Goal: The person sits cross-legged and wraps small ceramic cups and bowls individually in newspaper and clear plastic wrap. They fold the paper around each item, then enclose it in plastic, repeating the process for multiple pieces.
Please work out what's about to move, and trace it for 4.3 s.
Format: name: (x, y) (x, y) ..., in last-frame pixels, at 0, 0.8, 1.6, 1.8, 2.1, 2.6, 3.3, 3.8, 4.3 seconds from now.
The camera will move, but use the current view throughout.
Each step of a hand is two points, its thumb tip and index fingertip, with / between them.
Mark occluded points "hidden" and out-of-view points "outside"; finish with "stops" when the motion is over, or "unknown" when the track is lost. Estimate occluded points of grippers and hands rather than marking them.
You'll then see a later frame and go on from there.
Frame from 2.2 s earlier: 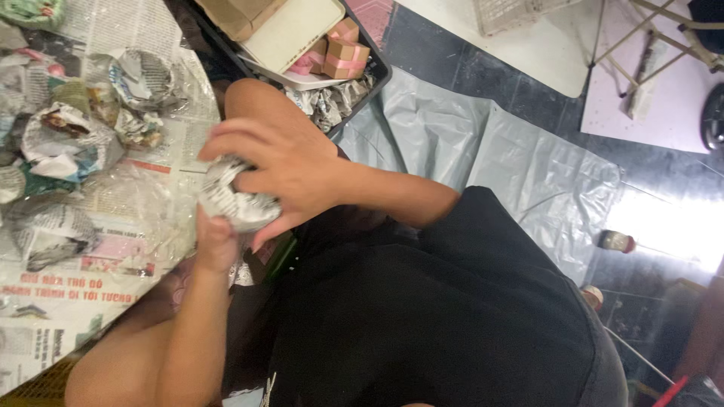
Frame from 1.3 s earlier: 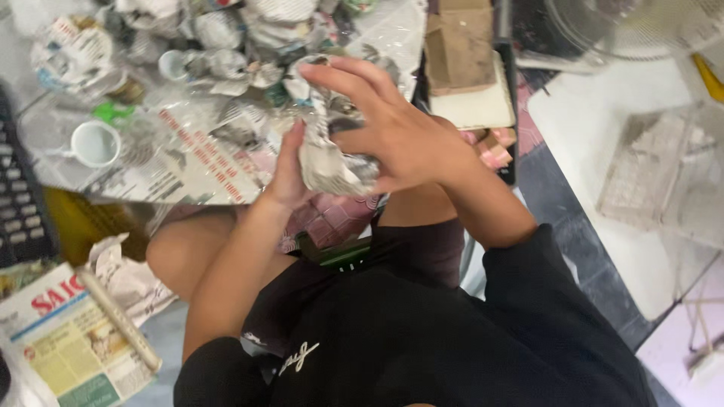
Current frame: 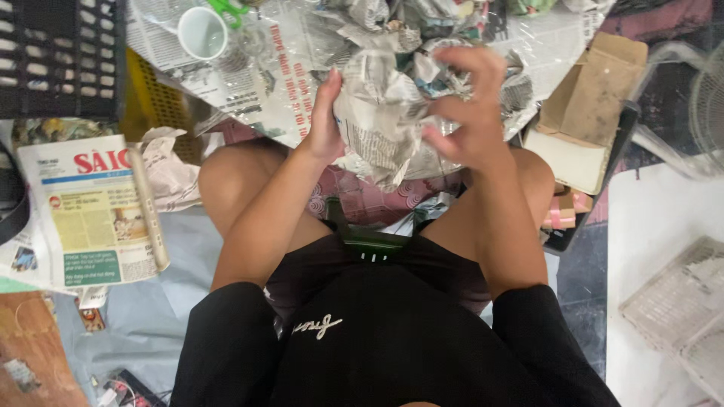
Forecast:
crumpled newspaper sheet: (381, 116) (412, 127) (394, 144) (390, 139) (408, 142) (398, 99) (355, 31) outside (390, 23)
small blue-and-white ceramic cup: hidden hidden hidden hidden hidden hidden (371, 74) (285, 156) (256, 115)
left hand: (327, 69)/(382, 66) (384, 98)/(400, 91) (354, 95)/(395, 91) (360, 90)/(398, 92) (373, 93)/(414, 95) (342, 70)/(381, 61) (286, 28)/(317, 59) (202, 24)/outside (333, 35)/(352, 45)
right hand: (418, 127)/(437, 115) (425, 152)/(451, 98) (408, 150)/(434, 95) (413, 163)/(415, 106) (443, 118)/(447, 101) (434, 98)/(435, 87) (448, 71)/(448, 60) (355, 114)/(361, 105) (315, 75)/(326, 55)

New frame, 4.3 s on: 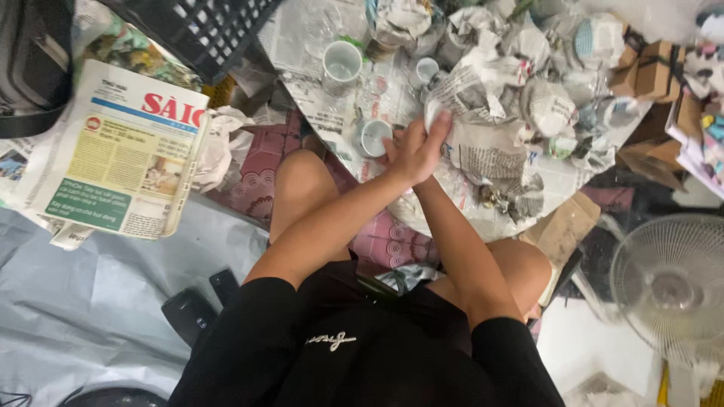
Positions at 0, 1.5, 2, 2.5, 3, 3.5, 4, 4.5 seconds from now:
crumpled newspaper sheet: (484, 124) (492, 179) (479, 164) (458, 173) (497, 183) (463, 178) (456, 170) (472, 167)
small blue-and-white ceramic cup: (376, 138) (393, 127) stops
left hand: (446, 113)/(442, 123) (454, 220)/(498, 171) (453, 161)/(474, 124) (430, 156)/(458, 122) (451, 162)/(470, 135) (444, 134)/(471, 121) (448, 135)/(458, 99) (445, 124)/(459, 101)
right hand: (386, 128)/(398, 119) (507, 182)/(535, 162) (495, 183)/(535, 147) (487, 172)/(487, 170) (534, 178)/(531, 175) (486, 183)/(491, 173) (475, 180)/(472, 164) (507, 170)/(495, 160)

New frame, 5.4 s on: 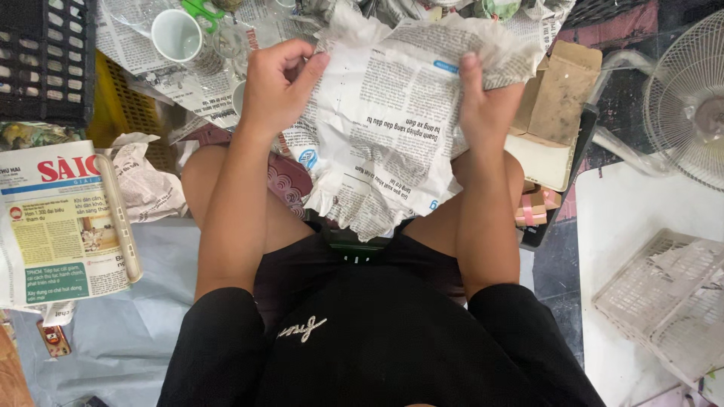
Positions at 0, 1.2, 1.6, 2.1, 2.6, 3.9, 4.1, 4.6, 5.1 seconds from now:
crumpled newspaper sheet: (398, 119) (422, 84) (432, 85) (391, 105) (394, 111) (379, 130) (388, 120) (394, 126) (384, 136)
left hand: (324, 58)/(316, 69) (362, 89)/(358, 88) (339, 89)/(329, 86) (335, 83)/(334, 76) (326, 96)/(323, 72) (366, 126)/(350, 63) (375, 127)/(372, 100) (338, 93)/(335, 89) (370, 112)/(362, 99)
right hand: (468, 57)/(472, 46) (513, 43)/(510, 36) (525, 54)/(533, 42) (453, 96)/(460, 70) (461, 88)/(472, 71) (407, 123)/(418, 113) (405, 125)/(429, 73) (458, 90)/(456, 81) (420, 110)/(419, 104)

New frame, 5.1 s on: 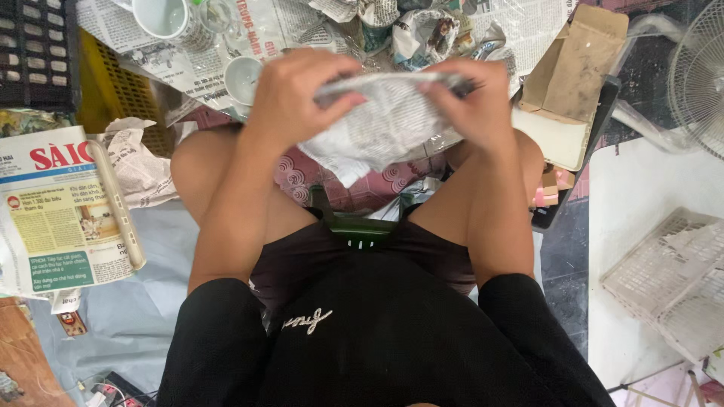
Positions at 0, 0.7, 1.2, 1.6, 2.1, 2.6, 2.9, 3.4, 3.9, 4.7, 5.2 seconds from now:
crumpled newspaper sheet: (382, 115) (392, 105) (389, 119) (385, 99) (393, 106) (387, 128) (384, 92) (381, 77) (386, 93) (392, 76) (389, 105)
left hand: (366, 88)/(357, 74) (348, 79)/(344, 74) (359, 79)/(340, 38) (372, 115)/(364, 103) (339, 72)/(335, 71) (383, 147)/(381, 132) (350, 104)/(344, 93) (347, 64)/(346, 55) (342, 125)/(352, 77) (343, 54)/(343, 40) (311, 67)/(333, 78)
right hand: (423, 85)/(422, 79) (463, 51)/(464, 44) (442, 60)/(447, 54) (399, 95)/(405, 75) (468, 45)/(473, 42) (431, 102)/(440, 59) (436, 101)/(454, 49) (423, 77)/(420, 32) (405, 120)/(401, 54) (441, 53)/(443, 38) (468, 91)/(434, 81)

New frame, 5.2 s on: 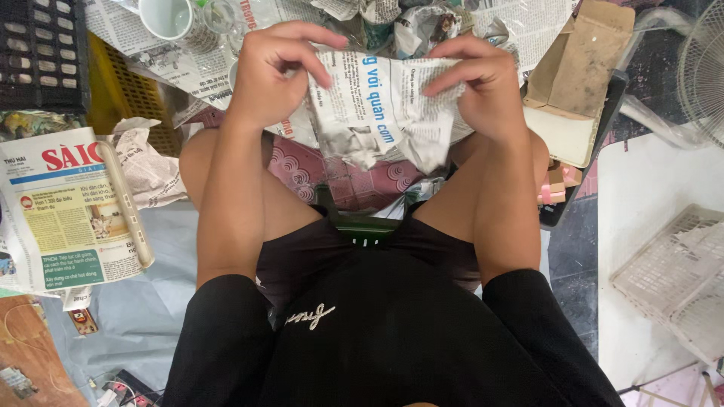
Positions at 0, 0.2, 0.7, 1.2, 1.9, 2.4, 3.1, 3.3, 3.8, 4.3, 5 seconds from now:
crumpled newspaper sheet: (382, 107) (377, 108) (352, 136) (354, 133) (397, 112) (381, 143) (385, 96) (385, 99) (372, 92) (386, 77) (401, 87)
left hand: (304, 72)/(325, 83) (306, 90)/(331, 71) (361, 118)/(354, 102) (370, 101)/(364, 90) (348, 86)/(327, 87) (397, 136)/(388, 113) (385, 94)/(381, 71) (387, 95)/(381, 72) (370, 91)/(365, 63) (379, 92)/(369, 46) (402, 135)/(400, 91)
right hand: (462, 91)/(426, 83) (451, 88)/(415, 85) (401, 105)/(382, 110) (381, 87)/(385, 76) (465, 40)/(460, 42) (393, 105)/(392, 83) (409, 71)/(428, 64) (404, 74)/(425, 69) (376, 94)/(388, 47) (387, 73)/(391, 61) (413, 61)/(422, 60)

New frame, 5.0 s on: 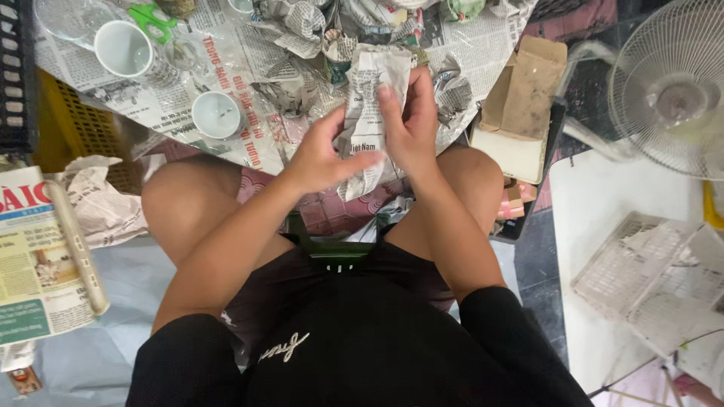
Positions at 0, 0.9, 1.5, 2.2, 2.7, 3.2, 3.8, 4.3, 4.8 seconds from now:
crumpled newspaper sheet: (373, 113) (406, 92) (409, 104) (386, 113) (385, 113) (388, 112) (353, 102) (357, 134) (351, 108)
left hand: (377, 157)/(372, 117) (365, 138)/(360, 132) (376, 167)/(371, 119) (383, 167)/(382, 145) (389, 170)/(378, 146) (376, 153)/(378, 134) (344, 109)/(346, 98) (330, 117)/(352, 116) (317, 105)/(327, 71)
right hand: (383, 89)/(391, 88) (445, 63)/(444, 53) (437, 70)/(436, 64) (402, 77)/(400, 68) (397, 77)/(396, 69) (398, 82)/(401, 74) (363, 106)/(364, 97) (389, 114)/(369, 110) (356, 113)/(358, 85)

